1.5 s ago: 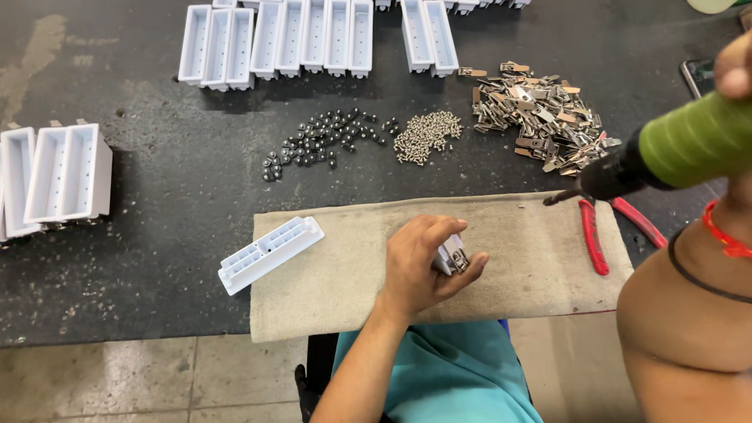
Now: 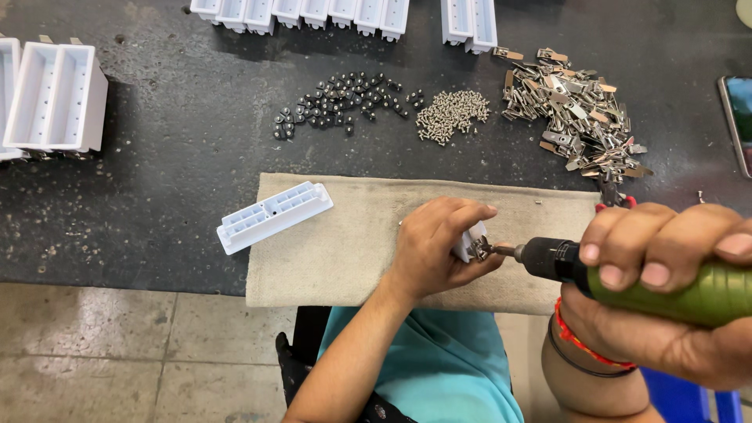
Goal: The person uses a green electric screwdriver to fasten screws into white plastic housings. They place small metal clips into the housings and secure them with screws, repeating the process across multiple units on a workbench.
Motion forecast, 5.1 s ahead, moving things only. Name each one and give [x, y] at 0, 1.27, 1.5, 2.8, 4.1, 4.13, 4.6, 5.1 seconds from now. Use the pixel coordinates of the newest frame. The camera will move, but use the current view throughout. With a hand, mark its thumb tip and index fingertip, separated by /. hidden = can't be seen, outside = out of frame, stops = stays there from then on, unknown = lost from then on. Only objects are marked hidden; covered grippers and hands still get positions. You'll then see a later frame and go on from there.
green electric screwdriver: [658, 286] [686, 300] [684, 300] outside [715, 45] stops
white plastic housing: [468, 241] [457, 237] [457, 236] [444, 264] [435, 235] [434, 236] [440, 227] [451, 234]
left hand: [505, 253]/[489, 208] [531, 244]/[511, 222] [526, 238]/[505, 219] [489, 274]/[471, 228] [452, 248]/[458, 207] [452, 248]/[456, 209] [476, 234]/[449, 200] [484, 239]/[461, 202]
right hand: outside/[706, 264] [719, 317]/[743, 260] [730, 317]/[745, 269] [743, 244]/outside [447, 263]/[465, 230] [454, 265]/[471, 231] [566, 162]/[562, 153] [542, 145]/[541, 132]

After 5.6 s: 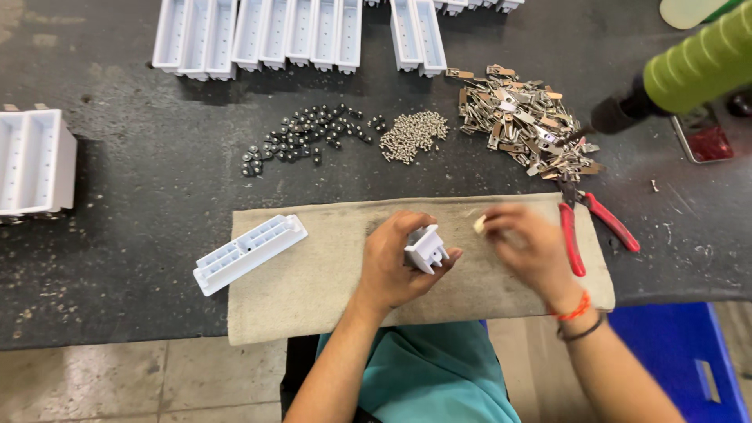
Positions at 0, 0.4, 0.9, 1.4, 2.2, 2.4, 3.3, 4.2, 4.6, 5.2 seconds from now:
small metal clip: [481, 223] [464, 240] [476, 255] [467, 253] [441, 251] [436, 254] [435, 256] [432, 258] [429, 263] [435, 262]
left hand: [457, 253]/[429, 220] [455, 256]/[427, 223] [453, 257]/[423, 224] [452, 257]/[423, 224] [447, 258]/[426, 216] [444, 259]/[427, 217] [446, 260]/[429, 216] [455, 271]/[431, 222] [457, 261]/[433, 224] [456, 259]/[430, 223]
right hand: [497, 233]/[495, 222] [475, 256]/[487, 234] [473, 265]/[469, 251] [467, 265]/[464, 242] [438, 263]/[454, 250] [433, 266]/[446, 252] [433, 266]/[444, 255] [434, 277]/[438, 260] [523, 209]/[519, 200] [501, 213]/[502, 208]

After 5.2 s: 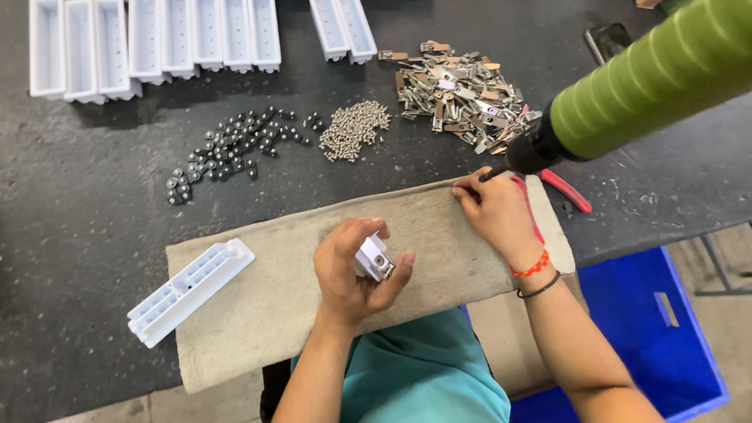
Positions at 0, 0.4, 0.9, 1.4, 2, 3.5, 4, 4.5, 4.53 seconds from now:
green electric screwdriver: [640, 88] [640, 88] [640, 88] [640, 88] [640, 88] [640, 88] [563, 198] [551, 202] [551, 201]
white plastic housing: [372, 258] [372, 258] [376, 251] [382, 247] [393, 254] [395, 240] stops
small metal clip: [383, 264] [383, 264] [385, 255] [391, 251] [402, 258] [405, 242] stops
left hand: [413, 250]/[377, 220] [411, 248]/[376, 219] [414, 243]/[379, 214] [417, 239]/[383, 210] [427, 252]/[396, 214] [430, 232]/[397, 201] [426, 231]/[392, 195] stops
right hand: [456, 191]/[456, 186] [456, 193]/[458, 185] [422, 154]/[418, 145] [381, 132]/[383, 129] [421, 264]/[410, 246] [516, 90]/[523, 65] [610, 192]/[593, 167] [594, 197]/[577, 174] [593, 196]/[576, 173]

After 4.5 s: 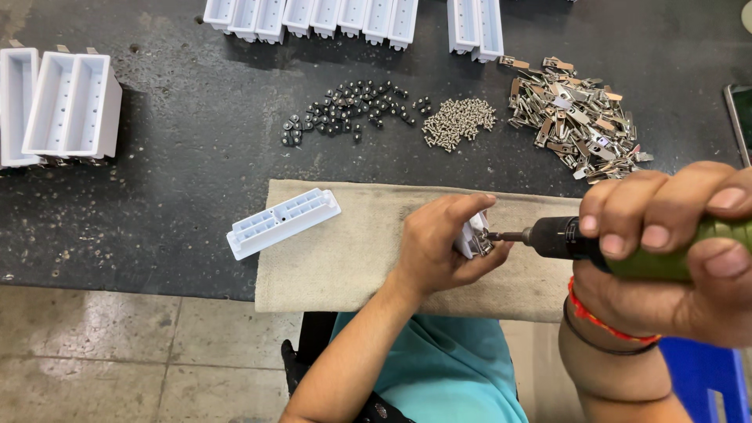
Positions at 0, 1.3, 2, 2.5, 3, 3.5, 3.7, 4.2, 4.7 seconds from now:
green electric screwdriver: [658, 247] [683, 251] [703, 136] [703, 136] [703, 136] [703, 136] [703, 136] [726, 141] [666, 185]
white plastic housing: [471, 235] [490, 246] [315, 68] [106, 108] [130, 100] stops
white plastic housing: [463, 24] [463, 24] [463, 24] [463, 24] [463, 24] [409, 127] [420, 212] [436, 222] [450, 228]
small metal clip: [482, 240] [508, 249] hidden hidden hidden hidden hidden hidden hidden
left hand: [508, 241]/[490, 195] [532, 250]/[511, 209] [357, 82]/[298, 26] [145, 21]/outside [458, 39]/outside [379, 55]/[377, 53] [427, 145]/[424, 146] [448, 276]/[443, 193] [364, 145]/[363, 123]
right hand: [720, 251]/[706, 224] [708, 257]/[716, 209] [656, 178]/[640, 151] [554, 213]/[553, 202] [534, 214]/[529, 207] [536, 207]/[528, 200] [661, 170]/[637, 155] [711, 120]/[735, 87] [585, 190]/[593, 171]

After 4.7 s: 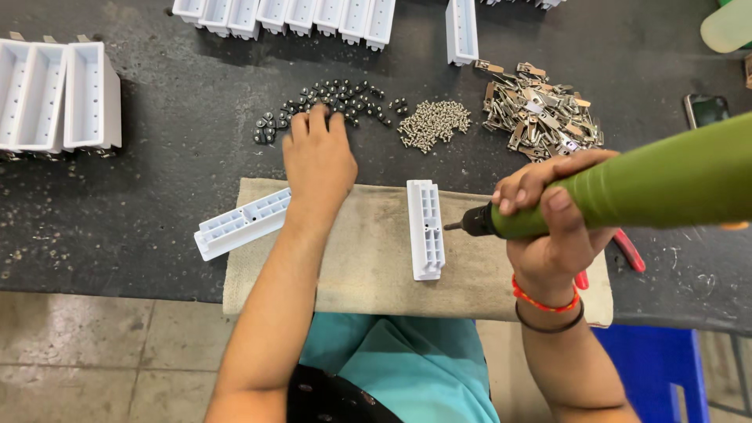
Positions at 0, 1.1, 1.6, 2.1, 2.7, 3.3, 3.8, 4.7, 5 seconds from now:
green electric screwdriver: [629, 188] [602, 199] [589, 179] [608, 209] [586, 202] [588, 190] [584, 188] [611, 163] [660, 177]
white plastic housing: [425, 229] [425, 229] [425, 229] [425, 229] [425, 229] [425, 229] [426, 229] [427, 221] [433, 212]
small black plastic piece: hidden [374, 167] [390, 154] [435, 223] [433, 230] [435, 228] [435, 228] [433, 223] hidden
left hand: [344, 145]/[343, 123] [370, 169]/[367, 161] [393, 162]/[392, 152] [431, 233]/[431, 222] [427, 240]/[430, 232] [432, 237]/[432, 231] [444, 269]/[420, 198] [452, 247]/[418, 181] [435, 230]/[429, 197]
right hand: [554, 192]/[563, 174] [536, 191]/[557, 176] [506, 185]/[528, 174] [557, 196]/[580, 188] [528, 188]/[553, 179] [518, 191]/[544, 175] [521, 189]/[542, 172] [563, 162]/[577, 150] [643, 176]/[651, 168]

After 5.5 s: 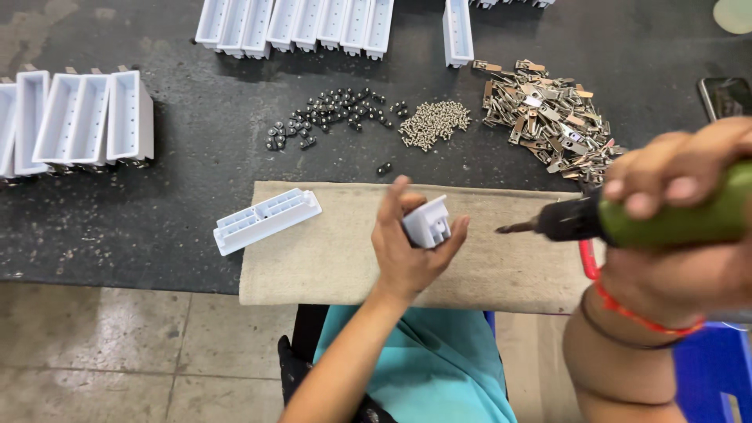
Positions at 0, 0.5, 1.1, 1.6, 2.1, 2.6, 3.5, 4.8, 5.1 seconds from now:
green electric screwdriver: [670, 214] [634, 209] [643, 241] [701, 149] outside stops
white plastic housing: [427, 223] [437, 234] [435, 226] [437, 235] [453, 230] [449, 234] [450, 227] [447, 235] [447, 239]
small metal clip: hidden hidden hidden hidden [568, 173] [526, 208] [521, 232] [459, 244] [456, 249]
left hand: [463, 219]/[411, 185] [479, 232]/[440, 208] [485, 224]/[443, 207] [476, 234]/[434, 207] [486, 234]/[460, 206] [477, 239]/[449, 206] [485, 235]/[459, 200] [473, 256]/[464, 208] [483, 248]/[462, 213]
right hand: [721, 190]/[698, 176] [625, 200]/[624, 180] [624, 226]/[625, 168] outside/[635, 126] [562, 177]/[567, 159] [527, 209]/[532, 200] [514, 252]/[523, 233] [460, 260]/[464, 244] [553, 215]/[547, 206]

